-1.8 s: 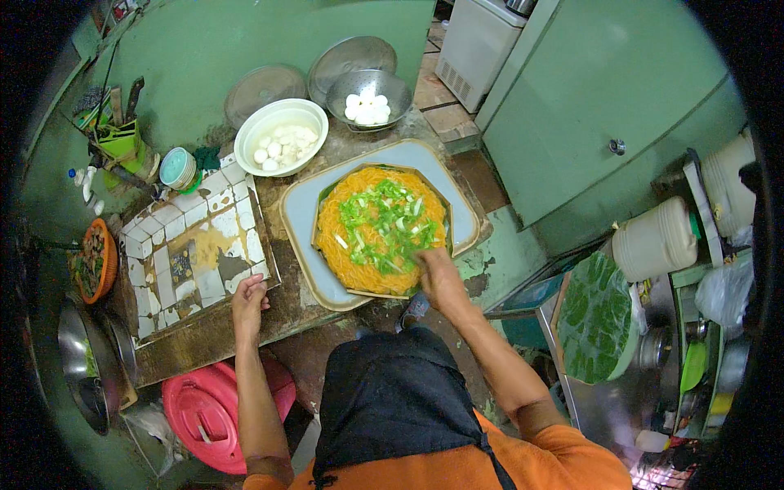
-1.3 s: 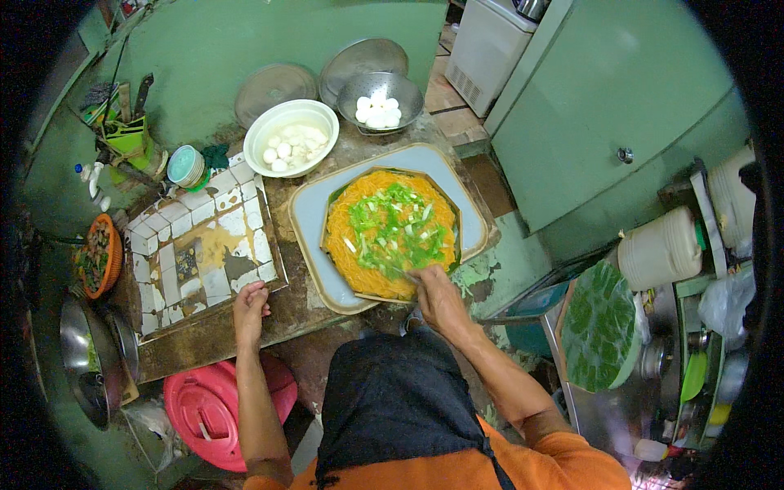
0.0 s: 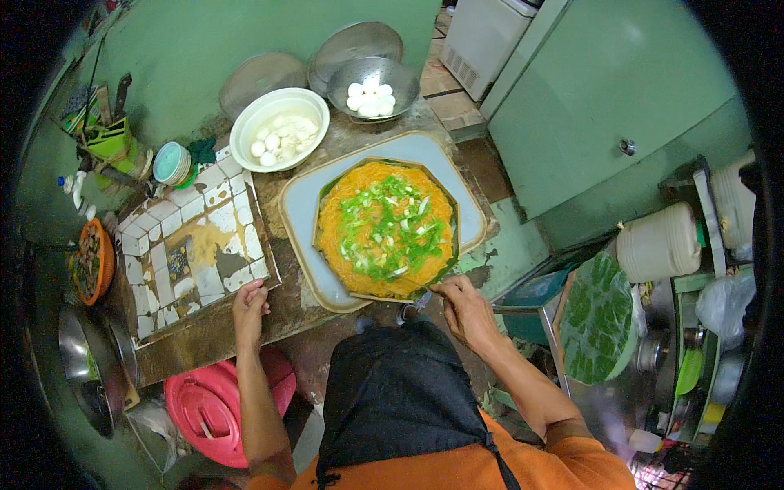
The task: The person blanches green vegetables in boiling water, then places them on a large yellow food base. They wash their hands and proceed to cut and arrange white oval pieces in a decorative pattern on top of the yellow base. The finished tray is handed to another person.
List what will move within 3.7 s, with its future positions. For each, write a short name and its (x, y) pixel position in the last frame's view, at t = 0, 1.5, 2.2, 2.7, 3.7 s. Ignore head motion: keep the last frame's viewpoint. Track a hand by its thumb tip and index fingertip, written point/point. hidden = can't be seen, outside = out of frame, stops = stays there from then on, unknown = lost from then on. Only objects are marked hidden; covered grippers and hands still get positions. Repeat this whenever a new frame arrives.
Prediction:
small metal knife: (424, 288) (422, 181) (404, 164) (452, 206) (420, 223)
left hand: (264, 290)/(262, 284) (259, 315)/(255, 308) (266, 286)/(264, 279) (258, 302)/(258, 294) (255, 295)/(255, 286)
right hand: (449, 307)/(438, 288) (451, 186)/(443, 179) (425, 167)/(417, 159) (469, 212)/(464, 204) (441, 230)/(438, 217)

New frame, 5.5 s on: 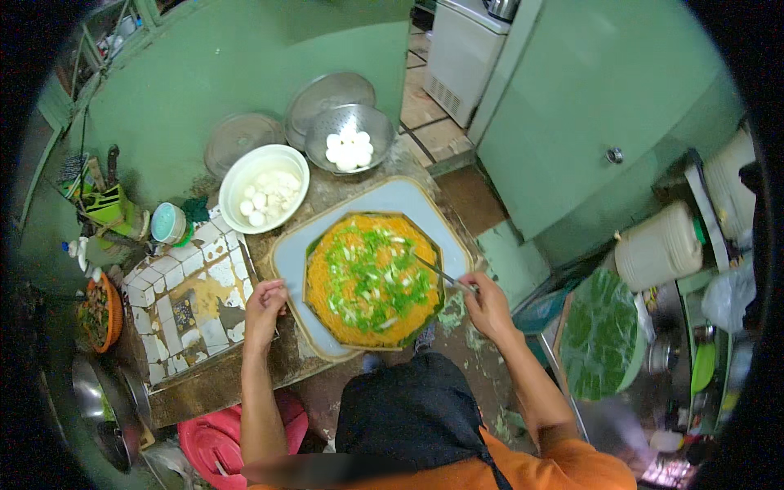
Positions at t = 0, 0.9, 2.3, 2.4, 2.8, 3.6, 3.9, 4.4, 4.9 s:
small metal knife: (446, 276) (472, 243) (376, 231) (372, 233) (378, 318) (402, 326) (400, 325) (421, 331) (422, 334)
peeled boiled egg: hidden (331, 153) (288, 355) (286, 357) (339, 323) (381, 312) (387, 315) (386, 327) (394, 324)
left hand: (283, 289)/(282, 282) (327, 163)/(331, 159) (283, 356)/(286, 340) (283, 359)/(284, 341) (342, 330)/(334, 306) (388, 315)/(377, 292) (391, 318)/(380, 296) (385, 321)/(385, 306) (393, 320)/(392, 309)
right hand: (465, 290)/(464, 283) (494, 255)/(491, 250) (401, 250)/(395, 236) (398, 242)/(393, 229) (392, 345)/(391, 340) (414, 344)/(417, 341) (406, 340)/(409, 335) (439, 346)/(431, 332) (440, 346)/(432, 335)

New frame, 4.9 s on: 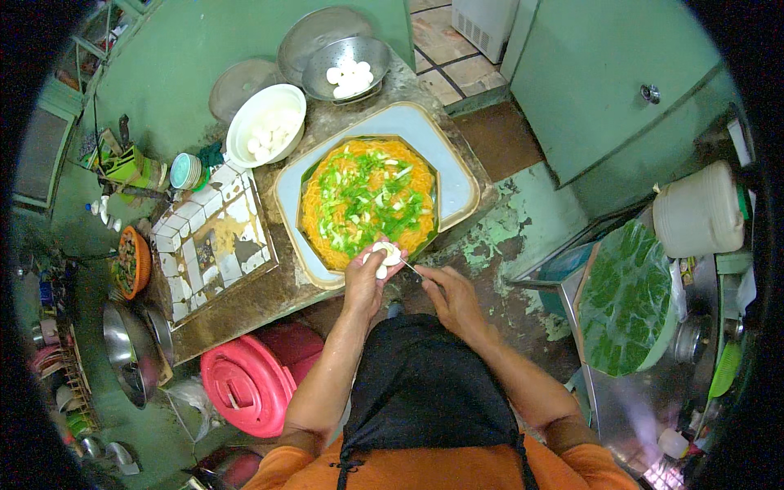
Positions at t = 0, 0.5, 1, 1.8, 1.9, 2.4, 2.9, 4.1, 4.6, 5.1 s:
small metal knife: (410, 267) (414, 249) (396, 263) (383, 270) (381, 277) (366, 272) (346, 275) (418, 258) (436, 242) (433, 216)
peeled boiled egg: (386, 256) (388, 248) (374, 260) (356, 259) (356, 259) (345, 258) (324, 255) (394, 250) (411, 246) (415, 235)
left hand: (383, 251)/(387, 240) (387, 242)/(388, 234) (374, 254)/(379, 248) (358, 254)/(360, 244) (358, 255)/(360, 244) (346, 255)/(350, 247) (330, 251)/(335, 244) (388, 242)/(396, 232) (405, 232)/(410, 226) (408, 222)/(408, 215)
right hand: (428, 283)/(422, 269) (430, 262)/(422, 257) (417, 283)/(412, 272) (391, 290)/(388, 283) (387, 295)/(384, 287) (373, 292)/(371, 284) (349, 295)/(350, 284) (428, 270)/(425, 258) (455, 249)/(446, 241) (460, 218)/(451, 217)

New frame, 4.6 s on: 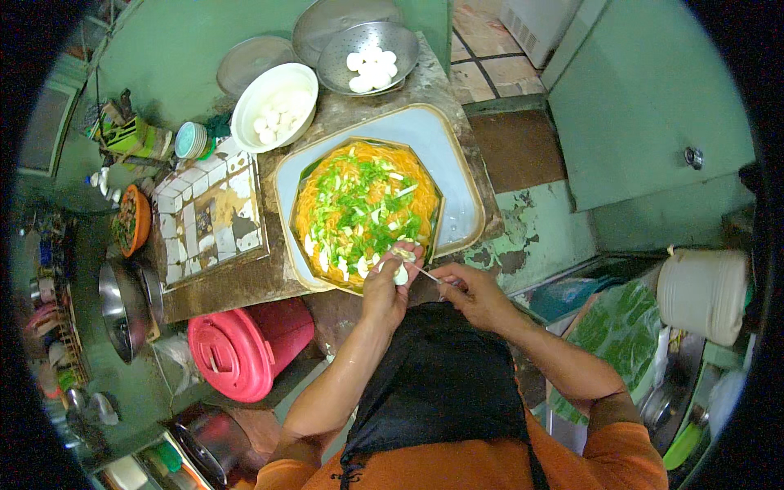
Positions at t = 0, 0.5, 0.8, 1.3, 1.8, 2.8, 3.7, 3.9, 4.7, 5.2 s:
small metal knife: (425, 272) (429, 242) (435, 223) (447, 210) (450, 233) (409, 232) (393, 252) (392, 259) (379, 284) (364, 266)
peeled boiled egg: (401, 267) (408, 255) (417, 241) (314, 249) (280, 228) (381, 229) (368, 251) (367, 250) (363, 264) (351, 247)
left hand: (397, 253)/(404, 246) (403, 241)/(405, 232) (409, 228)/(413, 219) (330, 237)/(324, 229) (281, 221)/(288, 207) (378, 231)/(383, 218) (362, 249)/(367, 236) (364, 249)/(370, 237) (359, 265)/(364, 252) (348, 250)/(354, 237)
right hand: (443, 285)/(436, 272) (456, 252)/(448, 247) (459, 227)/(451, 218) (470, 219)/(460, 217) (459, 256)/(456, 247) (426, 247)/(422, 241) (408, 271)/(406, 268) (409, 280)/(403, 272) (395, 304)/(392, 290) (373, 291)/(370, 283)

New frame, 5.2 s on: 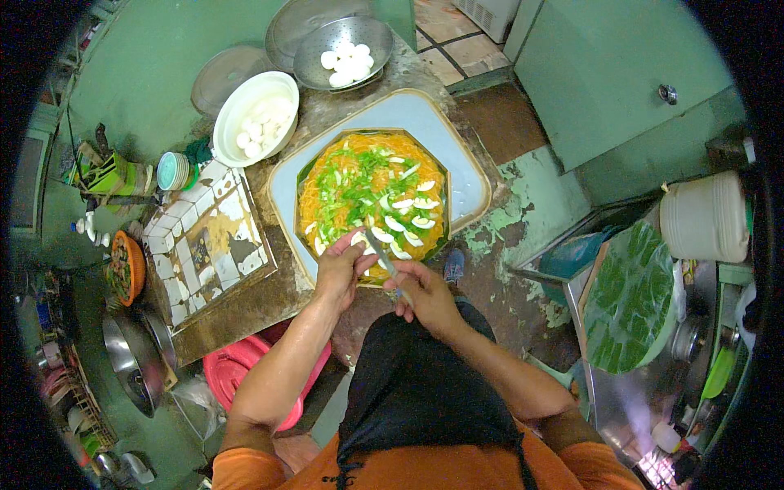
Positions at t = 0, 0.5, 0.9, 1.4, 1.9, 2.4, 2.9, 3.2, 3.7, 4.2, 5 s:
small metal knife: (382, 257) (367, 261) (347, 261) (334, 288) (348, 273) (381, 241) (374, 252) (398, 240) (481, 240) (475, 249) hidden
peeled boiled egg: (363, 243) (346, 241) (332, 240) (321, 239) (328, 228) (360, 220) (354, 226) hidden hidden hidden hidden
left hand: (361, 245)/(364, 231) (343, 243)/(347, 231) (332, 238)/(339, 232) (318, 235)/(324, 229) (323, 227)/(332, 219) (357, 220)/(364, 213) (343, 224)/(349, 218) (347, 217)/(339, 206) (309, 209)/(302, 212) (313, 185)/(306, 180) (300, 240)/(314, 239)
right hand: (397, 280)/(391, 273) (370, 283)/(369, 273) (349, 289)/(350, 278) (332, 287)/(333, 276) (352, 282)/(350, 267) (390, 259)/(386, 250) (382, 259)/(375, 252) (409, 250)/(402, 241) (465, 259)/(459, 252) (460, 264)/(455, 257) (434, 147)/(438, 144)

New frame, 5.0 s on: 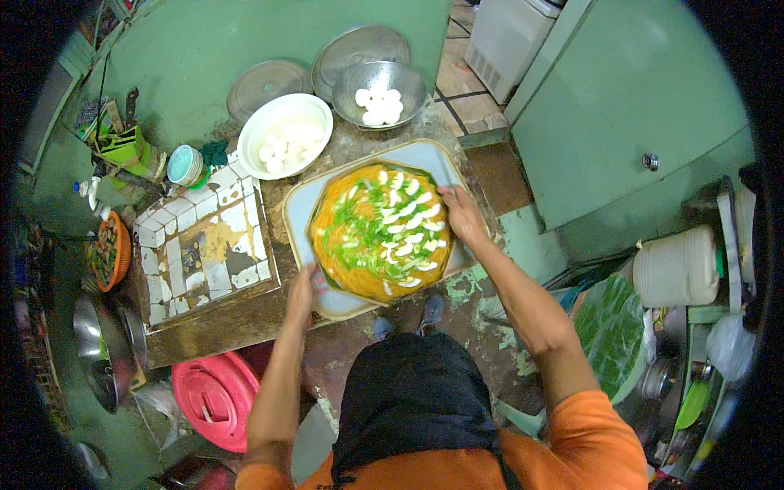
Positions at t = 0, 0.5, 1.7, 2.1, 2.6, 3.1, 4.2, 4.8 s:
small metal knife: hidden hidden hidden (482, 232) (409, 229) (385, 267) (395, 313) (385, 294)
peeled boiled egg: hidden hidden (366, 125) (379, 107) (369, 200) (366, 242) (375, 291) (363, 286)
left hand: (310, 262)/(320, 263) (289, 299)/(297, 290) (369, 140)/(364, 126) (382, 103)/(379, 105) (363, 189)/(375, 181) (372, 253)/(370, 223) (376, 290)/(378, 275) (364, 283)/(368, 273)
right hand: (447, 195)/(449, 193) (446, 259)/(437, 248) (490, 258)/(481, 246) (499, 249)/(493, 239) (416, 258)/(407, 260) (388, 296)/(391, 292) (410, 335)/(407, 320) (396, 318)/(392, 307)

